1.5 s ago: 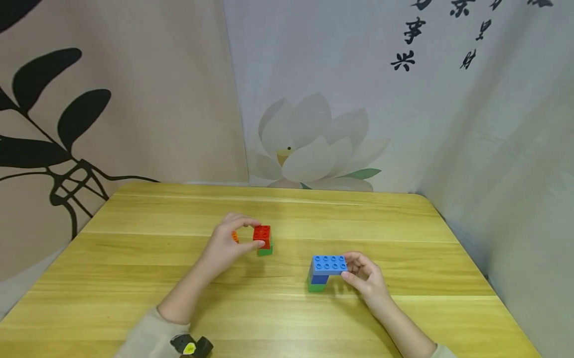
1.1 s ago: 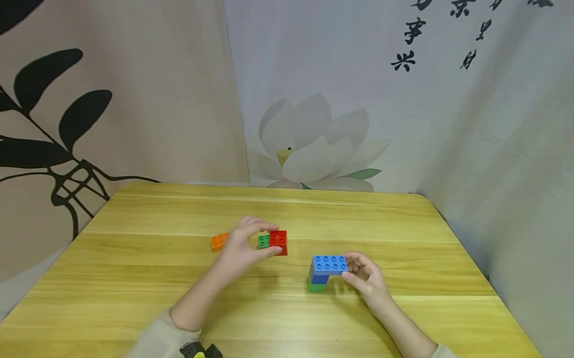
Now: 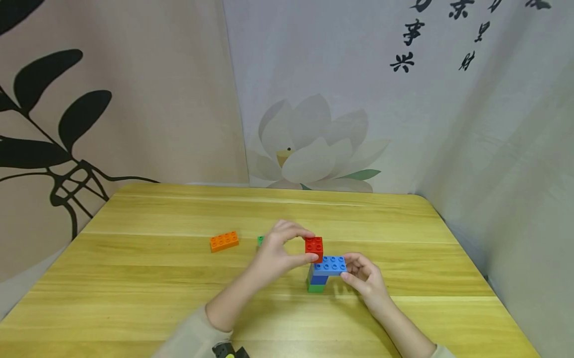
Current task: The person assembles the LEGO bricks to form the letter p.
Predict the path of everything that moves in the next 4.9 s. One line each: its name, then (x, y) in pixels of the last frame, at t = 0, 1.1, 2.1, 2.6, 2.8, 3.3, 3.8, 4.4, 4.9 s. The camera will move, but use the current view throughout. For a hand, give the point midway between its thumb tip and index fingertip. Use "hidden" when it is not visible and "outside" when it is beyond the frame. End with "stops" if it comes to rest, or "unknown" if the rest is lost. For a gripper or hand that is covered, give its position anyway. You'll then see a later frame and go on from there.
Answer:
red square brick: (314, 248) (324, 255) stops
left hand: (312, 247) (322, 254) (323, 258) (322, 257) (319, 256) (294, 249) (268, 241) (259, 240) (259, 242)

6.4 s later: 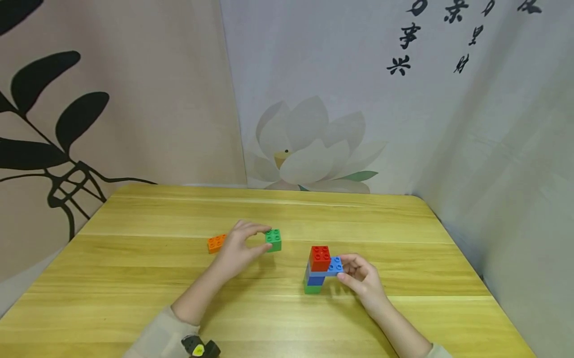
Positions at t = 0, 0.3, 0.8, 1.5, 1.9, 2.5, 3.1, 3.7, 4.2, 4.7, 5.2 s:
green square brick: (274, 240) (280, 238) (292, 235) (318, 235) (334, 240) (340, 247) (344, 253) (345, 258) stops
left hand: (267, 237) (274, 236) (286, 234) (312, 234) (327, 238) (333, 245) (338, 251) (338, 256) stops

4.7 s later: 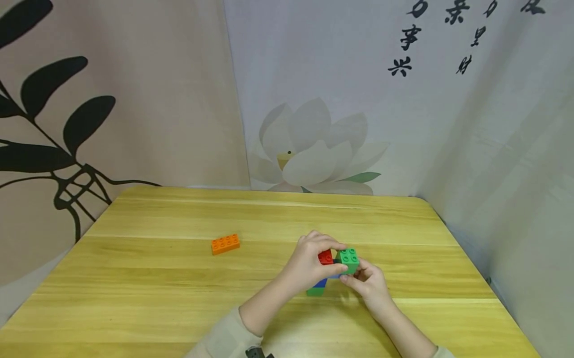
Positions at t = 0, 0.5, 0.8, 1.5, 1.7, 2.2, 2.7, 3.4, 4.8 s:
left hand: (343, 258) (341, 256) (336, 250) (309, 243) (300, 243) (274, 245) (255, 240) (236, 234) (223, 241)

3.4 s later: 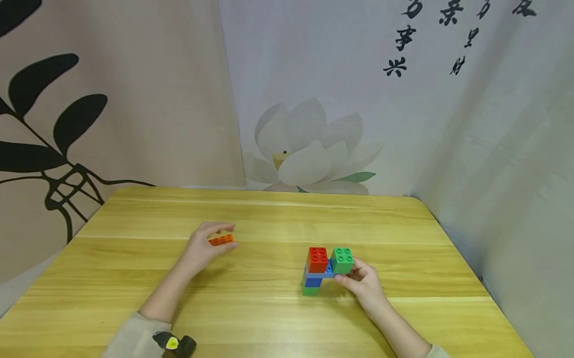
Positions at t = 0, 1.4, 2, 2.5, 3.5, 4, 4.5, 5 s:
orange flat brick: (221, 240) (219, 243) (220, 243) (225, 240) (242, 239) (253, 241) (263, 246) (282, 248)
left hand: (231, 234) (218, 242) (219, 242) (223, 238) (242, 237) (254, 239) (269, 245) (286, 247)

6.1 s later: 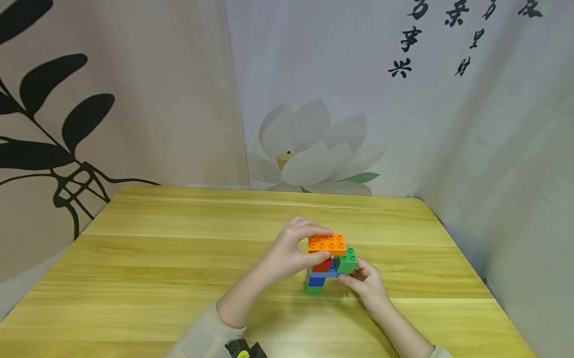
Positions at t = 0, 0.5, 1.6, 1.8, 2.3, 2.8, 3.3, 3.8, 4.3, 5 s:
red square brick: (323, 266) (323, 266) (323, 266) (323, 266) (323, 266) (323, 266) (323, 266) (323, 266) (324, 268) (317, 250)
green square brick: (347, 262) (347, 262) (347, 262) (347, 262) (347, 262) (347, 262) (347, 262) (347, 262) (347, 266) (338, 248)
orange flat brick: (327, 245) (332, 248) (333, 251) (334, 251) (333, 252) (332, 251) (333, 251) (332, 251) (331, 251) (323, 231)
blue and green brick stack: (317, 280) (317, 280) (317, 280) (317, 280) (317, 280) (317, 280) (317, 280) (317, 280) (317, 280) (311, 270)
left hand: (326, 245) (331, 248) (332, 251) (333, 251) (333, 252) (332, 252) (331, 249) (314, 250) (313, 252) (305, 231)
right hand: (332, 266) (333, 265) (332, 266) (332, 266) (333, 266) (331, 265) (332, 265) (332, 265) (331, 266) (324, 255)

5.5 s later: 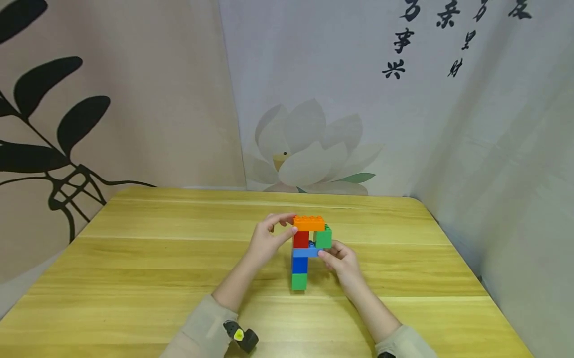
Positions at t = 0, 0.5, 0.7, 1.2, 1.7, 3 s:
green square brick: (324, 238) (318, 233) (316, 233) (312, 233) (308, 235) (308, 241)
orange flat brick: (309, 223) (303, 219) (302, 220) (298, 221) (296, 224) (295, 230)
left hand: (292, 221) (287, 219) (285, 220) (282, 223) (281, 226) (281, 231)
right hand: (313, 250) (309, 247) (309, 243) (307, 236) (304, 237) (301, 242)

